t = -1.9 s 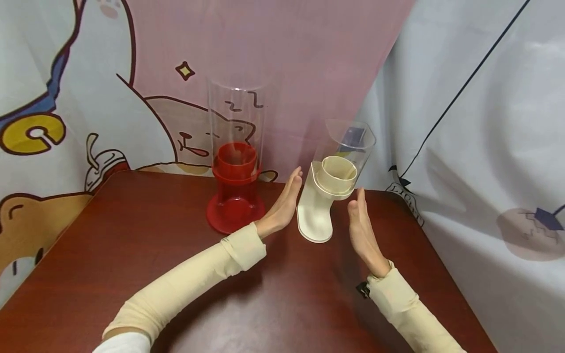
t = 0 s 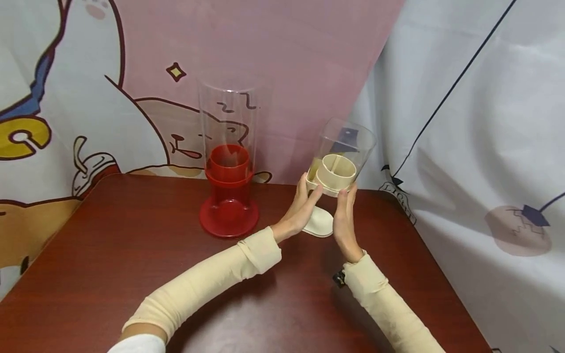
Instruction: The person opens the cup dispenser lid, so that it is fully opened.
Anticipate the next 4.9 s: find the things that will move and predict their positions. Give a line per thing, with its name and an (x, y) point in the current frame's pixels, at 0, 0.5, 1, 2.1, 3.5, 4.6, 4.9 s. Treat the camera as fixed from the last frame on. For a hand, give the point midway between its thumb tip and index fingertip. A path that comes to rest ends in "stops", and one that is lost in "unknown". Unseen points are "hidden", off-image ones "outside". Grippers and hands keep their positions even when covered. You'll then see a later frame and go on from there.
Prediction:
cream cup dispenser base: (324, 194) (321, 193) (321, 192) (315, 214) (291, 265) stops
short clear D-shaped dispenser lid: (342, 155) (342, 155) (341, 155) (336, 177) (314, 222) (319, 218) (320, 220)
left hand: (319, 178) (317, 175) (325, 173) (317, 198) (293, 255) stops
right hand: (357, 183) (354, 167) (338, 172) (331, 198) (349, 208) (337, 203) (339, 210)

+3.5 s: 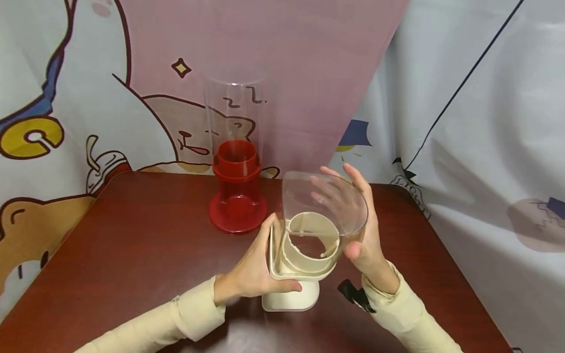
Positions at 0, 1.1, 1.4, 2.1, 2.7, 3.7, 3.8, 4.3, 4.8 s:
short clear D-shaped dispenser lid: (320, 218) (326, 212) (325, 215) (308, 212) (296, 210) (290, 211) (283, 210) (347, 181) (397, 177)
right hand: (357, 204) (344, 198) (347, 206) (340, 196) (326, 194) (325, 199) (314, 198) (405, 152) (442, 146)

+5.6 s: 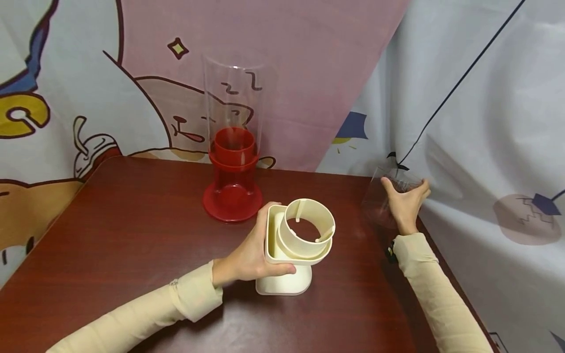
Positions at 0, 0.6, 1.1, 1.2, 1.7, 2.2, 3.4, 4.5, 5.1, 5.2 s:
cream cup dispenser base: (294, 247) (294, 247) (294, 247) (294, 247) (297, 249) (297, 250) (294, 247) (328, 211) (340, 190) (341, 186)
left hand: (295, 238) (294, 237) (294, 238) (294, 237) (286, 229) (279, 228) (281, 206) (320, 176) (333, 156) (335, 154)
right hand: (412, 176) (410, 184) (414, 186) (416, 177) (332, 191) (330, 211) (331, 205) (363, 180) (371, 166) (372, 163)

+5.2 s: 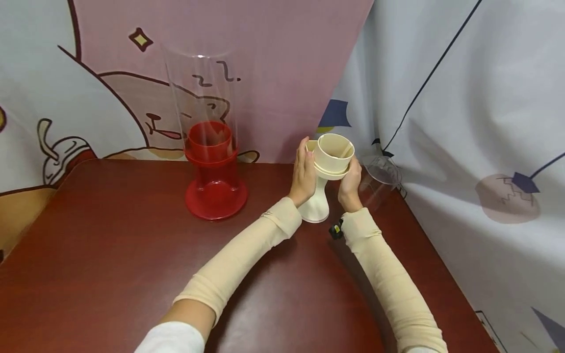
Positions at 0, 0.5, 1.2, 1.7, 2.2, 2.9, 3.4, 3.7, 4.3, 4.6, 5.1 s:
cream cup dispenser base: (323, 177) (323, 177) (307, 179) stops
red cup dispenser base: (214, 171) (214, 171) (214, 171) (214, 171) (214, 171) (214, 171) (210, 173) (205, 174) (199, 177) (202, 177) (197, 182)
tall clear cylindrical dispenser lid: (204, 99) (204, 99) (204, 99) (204, 99) (204, 99) (204, 99) (204, 101) (194, 102) (192, 104) (192, 105) (186, 108)
left hand: (315, 145) (316, 142) (304, 166) (284, 191) (252, 209) (182, 184) (185, 138) (189, 148) (166, 139) (177, 145) (169, 161)
right hand: (354, 152) (355, 150) (370, 161) (360, 196) (344, 205) (295, 181) (240, 146) (233, 145) (236, 146) (229, 149) (226, 145)

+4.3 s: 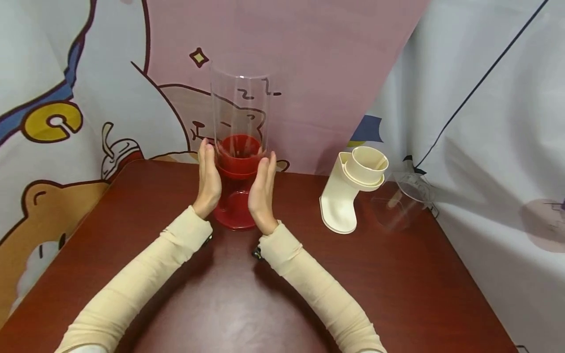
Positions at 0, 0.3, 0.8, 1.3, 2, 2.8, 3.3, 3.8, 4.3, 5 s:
red cup dispenser base: (237, 181) (240, 182) (235, 186) (234, 187) (243, 207) (268, 255) (268, 259) (270, 259) stops
tall clear cylindrical dispenser lid: (240, 115) (240, 115) (236, 118) (235, 119) (247, 137) (286, 180) (286, 182) (291, 182) (285, 180) (287, 181)
left hand: (213, 145) (221, 151) (215, 164) (217, 150) (226, 174) (252, 215) (259, 235) (269, 243) (270, 247) (271, 247)
right hand: (275, 154) (268, 157) (266, 153) (267, 148) (274, 173) (309, 221) (342, 173) (324, 177) (314, 164) (319, 172)

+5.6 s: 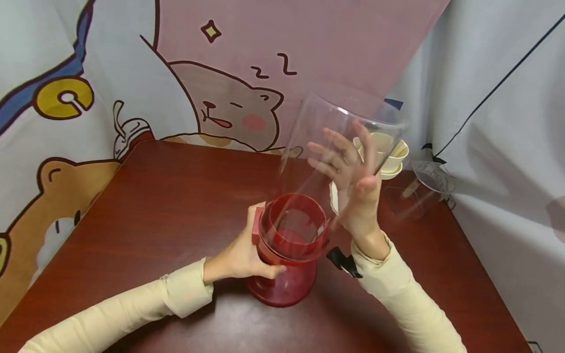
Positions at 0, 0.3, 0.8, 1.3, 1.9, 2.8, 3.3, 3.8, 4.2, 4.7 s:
tall clear cylindrical dispenser lid: (331, 176) (341, 185) (352, 77) (294, 150) (287, 161) (296, 159) stops
left hand: (286, 238) (285, 239) (286, 239) (289, 240) (288, 239) (276, 222) (268, 225) (270, 202) (257, 204) (263, 207)
right hand: (367, 152) (378, 186) (395, 49) (314, 122) (300, 145) (335, 168) (306, 187) (320, 201) (329, 192) (315, 209)

